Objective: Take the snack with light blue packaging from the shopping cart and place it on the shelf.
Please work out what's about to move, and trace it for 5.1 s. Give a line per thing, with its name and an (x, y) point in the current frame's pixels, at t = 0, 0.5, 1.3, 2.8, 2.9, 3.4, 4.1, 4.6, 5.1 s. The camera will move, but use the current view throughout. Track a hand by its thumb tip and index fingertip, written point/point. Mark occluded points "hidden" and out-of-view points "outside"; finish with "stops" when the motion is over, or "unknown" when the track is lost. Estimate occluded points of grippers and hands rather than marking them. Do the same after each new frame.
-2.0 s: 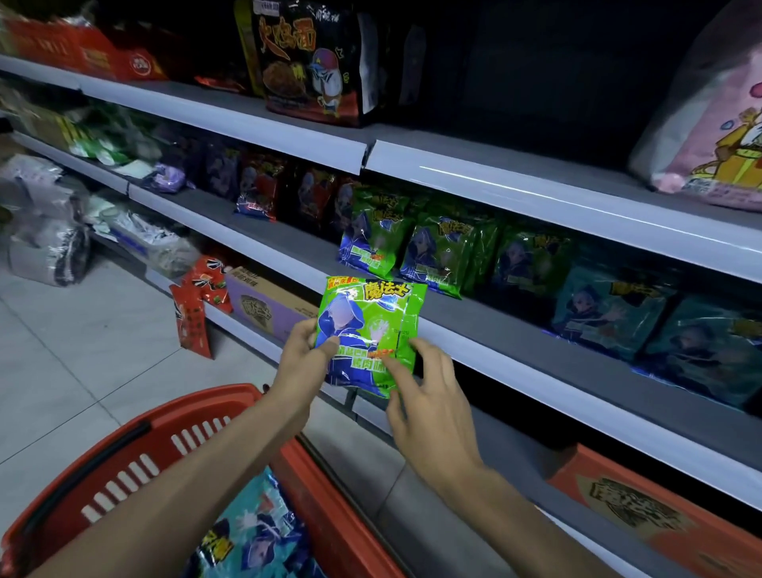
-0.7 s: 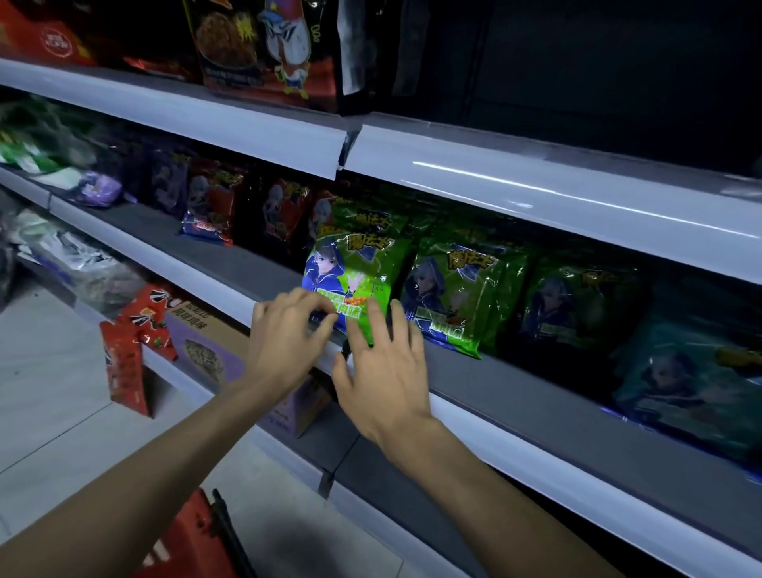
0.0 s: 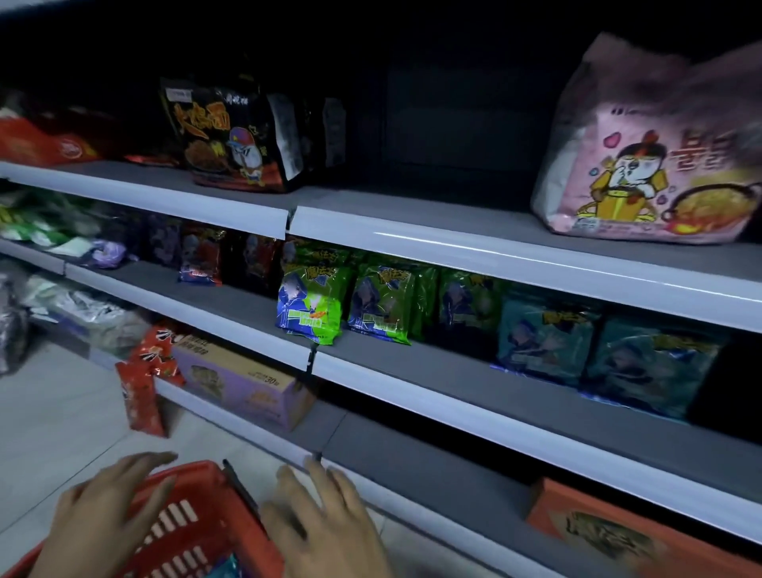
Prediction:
red shopping basket: (185, 536) (185, 536) outside outside stops
left hand: (168, 473)/(171, 464) outside outside outside outside outside/(603, 570) outside outside outside
right hand: (275, 535)/(256, 530) outside outside outside outside outside outside outside outside

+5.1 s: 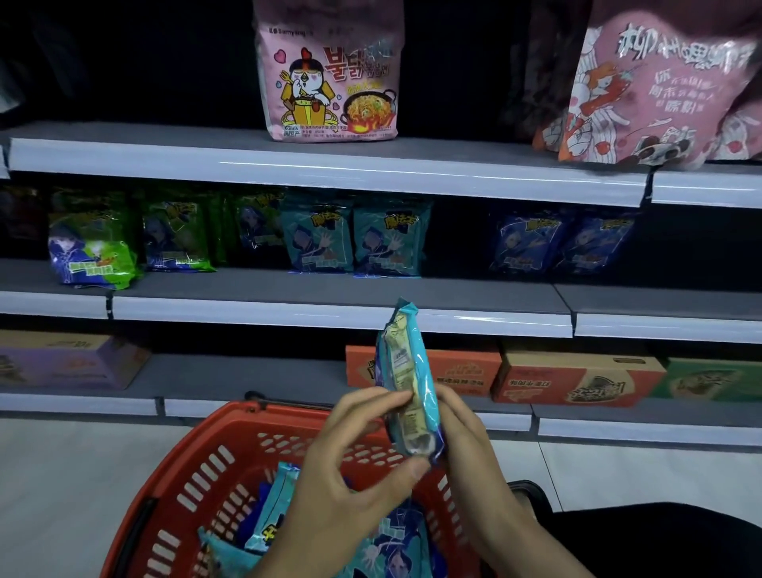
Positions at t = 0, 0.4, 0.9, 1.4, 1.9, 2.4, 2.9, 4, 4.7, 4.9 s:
light blue snack packet: (408, 381) (391, 368) (371, 364) (359, 354) (332, 307) (310, 261) (316, 252) stops
left hand: (422, 457)/(409, 392) (377, 419)/(363, 375) (337, 394)/(335, 371) (318, 375)/(316, 349) (293, 332)/(298, 307) (283, 284)/(278, 262) (302, 282)/(292, 257) (299, 277)/(302, 250) (298, 294)/(302, 263) (304, 326)/(307, 290)
right hand: (422, 398)/(402, 385) (417, 394)/(414, 378) (411, 419)/(400, 386) (393, 410)/(377, 381) (354, 358)/(349, 333) (330, 302)/(333, 286) (330, 293)/(337, 279) (317, 289)/(326, 271) (325, 307)/(328, 287) (330, 328)/(329, 299)

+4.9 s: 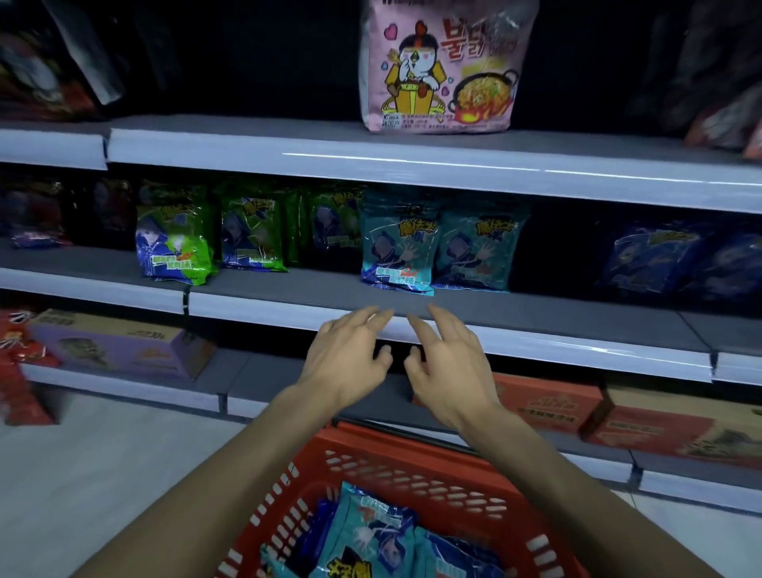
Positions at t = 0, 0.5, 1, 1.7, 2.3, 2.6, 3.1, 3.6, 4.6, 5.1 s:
light blue snack packet: (367, 536) (367, 536) (367, 536) (386, 552) (427, 523) (435, 474) (467, 410) (470, 402) (462, 346) (471, 278)
left hand: (387, 343)/(390, 301) (389, 439)/(388, 405) (353, 555)/(324, 536) (364, 530)/(367, 524) (444, 520)/(455, 514) (427, 457)/(419, 379) (444, 467)/(439, 438) (457, 472)/(451, 442) (447, 379)/(439, 375) (443, 289)/(442, 299)
right hand: (417, 348)/(415, 314) (444, 458)/(439, 408) outside outside/(438, 557) (468, 552)/(455, 509) (472, 516)/(480, 499) (508, 466)/(496, 443) (523, 452)/(521, 430) (496, 371)/(519, 363) (497, 302)/(505, 300)

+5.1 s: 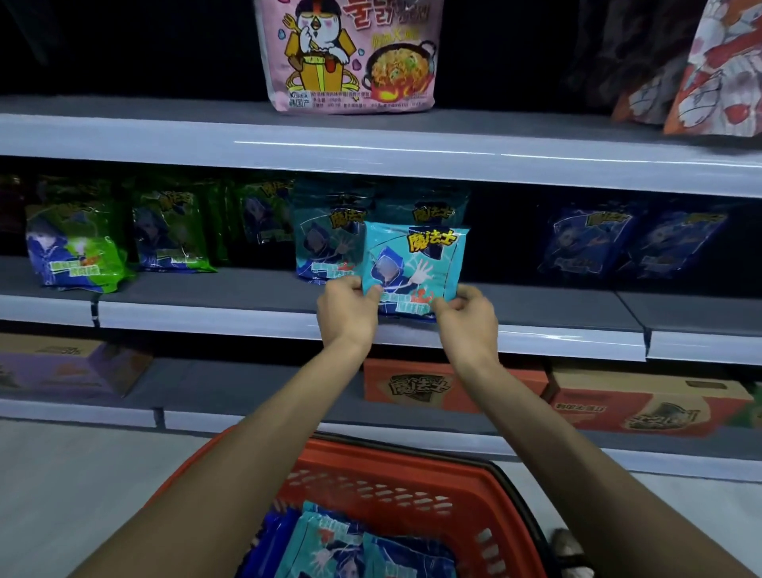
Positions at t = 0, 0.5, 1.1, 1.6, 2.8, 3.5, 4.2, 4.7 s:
light blue snack packet: (412, 269) (414, 258) (415, 252) (416, 247) (412, 248) stops
left hand: (377, 284)/(376, 296) (379, 283)/(376, 277) (400, 295)/(398, 263) (407, 290)/(402, 263) (338, 279)/(324, 244) (271, 417)/(274, 396) (271, 472)/(281, 464) (308, 484)/(308, 475)
right hand: (434, 295)/(443, 292) (432, 287)/(435, 281) (427, 308)/(428, 270) (420, 298)/(422, 268) (420, 296)/(417, 246) (351, 430)/(366, 387) outside outside/(379, 558)

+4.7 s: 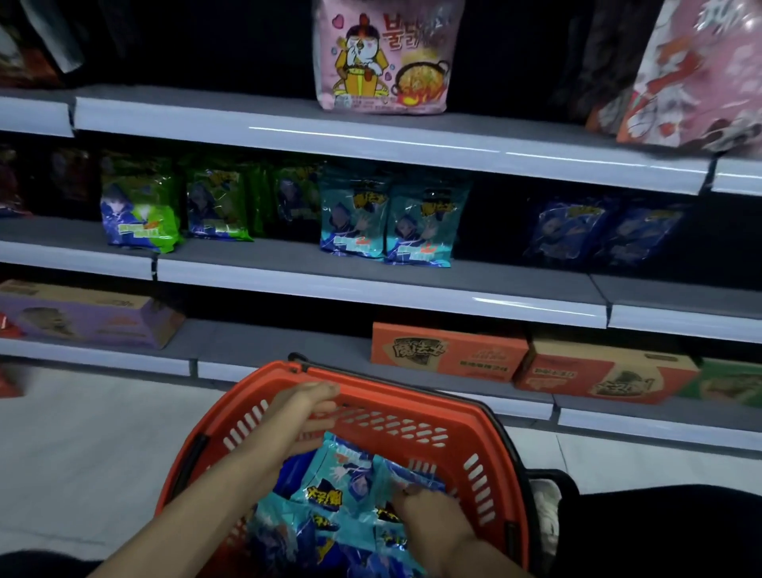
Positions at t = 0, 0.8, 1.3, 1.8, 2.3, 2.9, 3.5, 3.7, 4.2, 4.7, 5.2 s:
light blue snack packet: (401, 495) (393, 448) (401, 409) (377, 390) (372, 367) (406, 363) (399, 367) (391, 361) (366, 315) (364, 264) (361, 229)
left hand: (339, 386)/(336, 386) (402, 411)/(394, 389) (443, 461)/(423, 365) (368, 383)/(368, 367) (356, 370)/(355, 354) (367, 363)/(367, 349) (372, 386)/(362, 364) (356, 374)/(353, 361) (323, 308)/(316, 335) (323, 262)/(318, 255) (325, 242)/(323, 223)
right hand: (416, 511)/(384, 463) (412, 422)/(423, 420) (431, 386)/(419, 386) (441, 372)/(430, 377) (420, 381)/(431, 385) (439, 377)/(431, 369) (431, 374)/(446, 372) (416, 371)/(434, 366) (401, 326)/(402, 320) (387, 283)/(407, 247) (366, 261)/(374, 226)

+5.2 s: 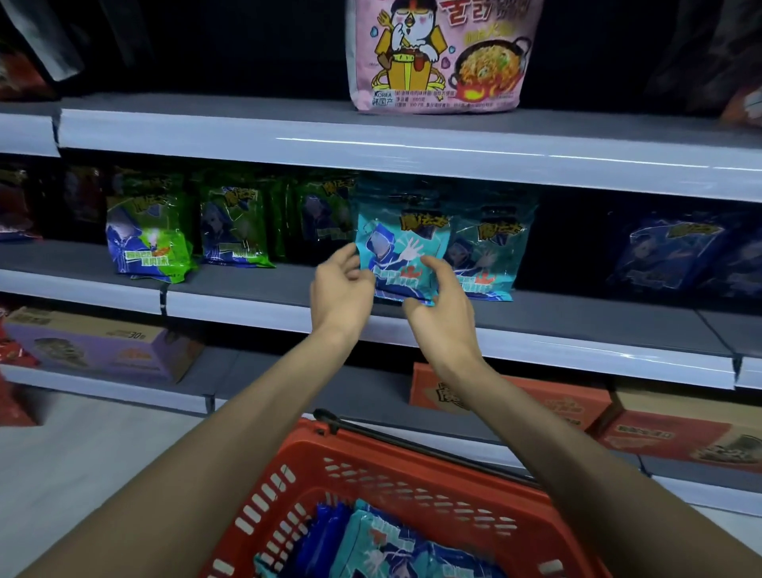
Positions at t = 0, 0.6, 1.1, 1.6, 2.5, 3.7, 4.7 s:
left hand: (359, 278)/(356, 250) (365, 283)/(372, 257) (376, 303)/(382, 255) (383, 296)/(383, 251) (379, 451)/(361, 383) (295, 489)/(295, 459) (424, 502)/(431, 474)
right hand: (411, 304)/(421, 257) (402, 306)/(415, 258) (407, 315)/(401, 269) (399, 315)/(401, 268) (420, 457)/(459, 386) outside (526, 507)/(510, 478)

